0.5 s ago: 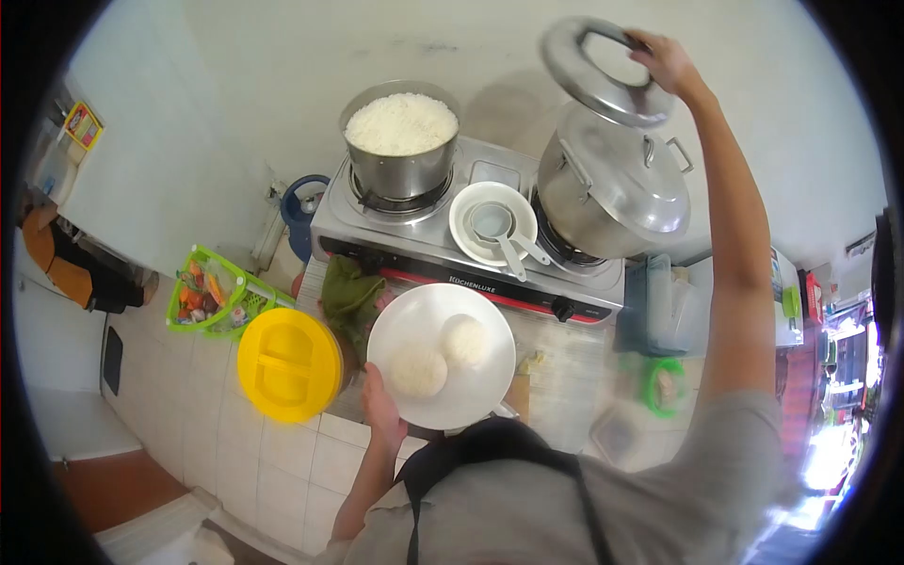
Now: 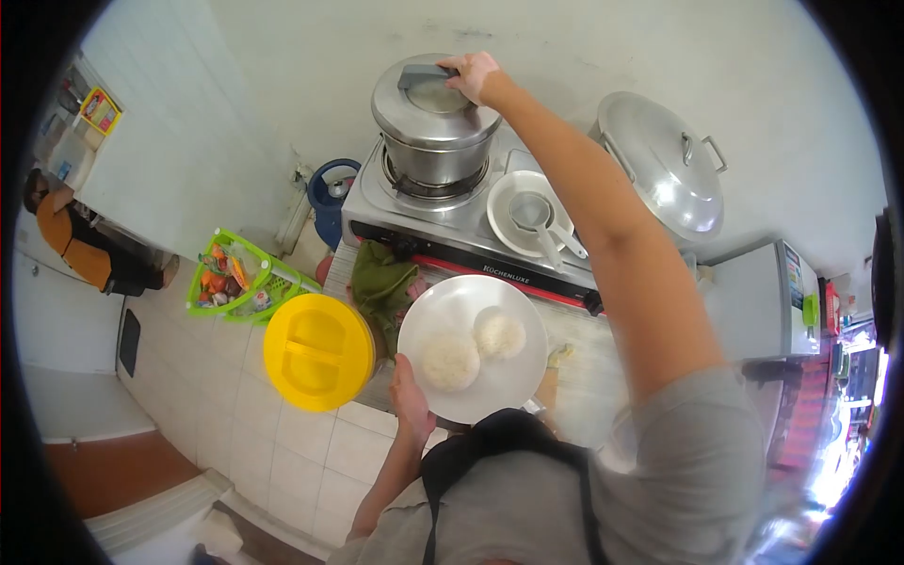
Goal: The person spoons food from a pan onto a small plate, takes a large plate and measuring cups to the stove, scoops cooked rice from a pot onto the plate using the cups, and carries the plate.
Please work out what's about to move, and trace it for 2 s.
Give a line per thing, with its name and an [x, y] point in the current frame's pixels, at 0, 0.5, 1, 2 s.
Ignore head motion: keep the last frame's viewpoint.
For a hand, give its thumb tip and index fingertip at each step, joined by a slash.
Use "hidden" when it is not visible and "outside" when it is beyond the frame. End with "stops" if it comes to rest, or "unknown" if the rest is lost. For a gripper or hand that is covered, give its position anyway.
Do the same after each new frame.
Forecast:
white plate with two rice mounds: [472, 349] [500, 372] [654, 488] outside
steel pot lid with dark handle: [435, 99] [455, 113] [455, 113] hidden
left hand: [398, 356]/[420, 344] [428, 370]/[448, 356] [654, 485]/[652, 470] outside
right hand: [443, 84]/[435, 64] [571, 238]/[574, 201] [640, 553]/[637, 553] outside

